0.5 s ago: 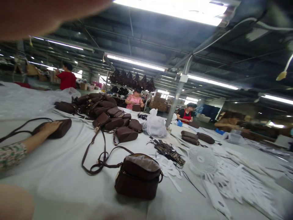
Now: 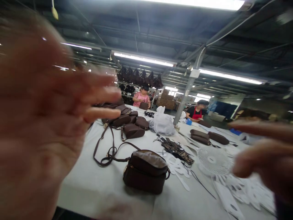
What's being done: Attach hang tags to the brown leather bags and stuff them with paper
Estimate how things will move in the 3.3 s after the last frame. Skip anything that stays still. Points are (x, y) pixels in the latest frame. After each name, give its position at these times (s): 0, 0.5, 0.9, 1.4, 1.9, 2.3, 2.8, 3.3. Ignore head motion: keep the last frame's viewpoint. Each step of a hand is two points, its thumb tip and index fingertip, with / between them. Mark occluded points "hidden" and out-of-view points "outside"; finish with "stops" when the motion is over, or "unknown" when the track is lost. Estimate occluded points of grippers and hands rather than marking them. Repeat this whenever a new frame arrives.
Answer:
brown leather bag with strap: (146, 172) (147, 171) (146, 174) (147, 177) (146, 178) (150, 177) (149, 177) (148, 171)
black hang tag: hidden (171, 214) hidden hidden hidden hidden (144, 167) hidden

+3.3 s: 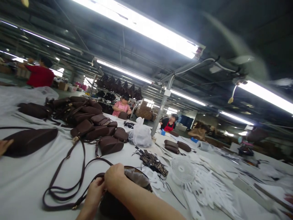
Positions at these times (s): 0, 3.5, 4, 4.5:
brown leather bag with strap: (126, 194) hidden hidden (130, 185)

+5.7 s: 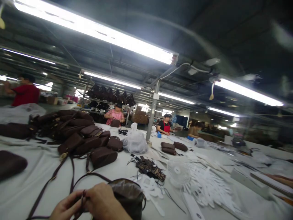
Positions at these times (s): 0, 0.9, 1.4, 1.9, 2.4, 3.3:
brown leather bag with strap: (124, 200) outside (116, 218) (116, 212) (117, 212) (117, 219)
left hand: (90, 197)/(90, 194) (89, 187)/(93, 190) (71, 161)/(76, 158) unknown
right hand: (85, 207)/(86, 203) (115, 201)/(108, 197) (114, 203)/(108, 196) (103, 132)/(100, 136) (193, 156)/(193, 155) (148, 145)/(149, 150)

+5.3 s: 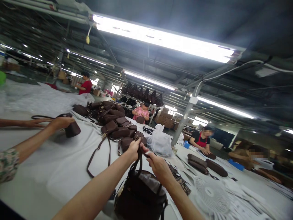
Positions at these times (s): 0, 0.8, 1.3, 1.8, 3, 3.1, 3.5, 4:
brown leather bag with strap: (140, 197) (131, 191) (131, 191) (132, 191) (137, 192) (137, 193) (135, 191) (132, 194)
white paper strip: hidden hidden hidden hidden hidden (174, 203) (188, 202) (169, 206)
left hand: (142, 136)/(140, 142) (152, 141)/(148, 146) (152, 162)/(151, 155) (142, 163)/(142, 161) (148, 160)/(139, 163) (147, 160)/(139, 163) (147, 159)/(140, 163) (146, 164)/(140, 167)

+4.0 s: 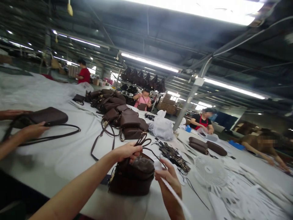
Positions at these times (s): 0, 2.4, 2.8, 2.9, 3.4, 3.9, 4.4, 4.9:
brown leather bag with strap: (132, 175) (131, 176) (132, 176) (131, 176) (132, 177) (136, 176) (138, 177) (139, 171)
white paper strip: (168, 185) hidden (143, 167) (143, 157) (143, 157) (146, 150) (148, 155) (145, 156)
left hand: (146, 149)/(140, 151) (140, 159)/(148, 150) (144, 148)/(145, 150) (142, 146)/(145, 148) (144, 145)/(140, 153) (144, 150)/(146, 150) (143, 152)/(149, 149) (143, 155)/(148, 158)

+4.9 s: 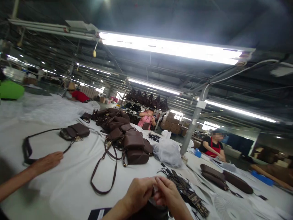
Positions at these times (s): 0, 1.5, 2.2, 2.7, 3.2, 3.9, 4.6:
brown leather bag with strap: (147, 212) (146, 215) (148, 213) (148, 213) (142, 204) (145, 209) (151, 207)
white paper strip: (154, 191) (156, 169) (155, 165) (152, 161) (138, 155) (157, 167) (160, 179)
left hand: (151, 189)/(157, 193) (151, 187)/(160, 178) (153, 178)/(160, 177) (152, 181)/(159, 177) (139, 169)/(146, 165) (148, 178)/(154, 171) (149, 210)/(145, 216)
right hand: (157, 179)/(154, 183) (155, 161)/(155, 164) (152, 153)/(154, 157) (151, 149)/(150, 148) (167, 186)/(164, 181) (156, 179)/(157, 179) (162, 179)/(158, 188)

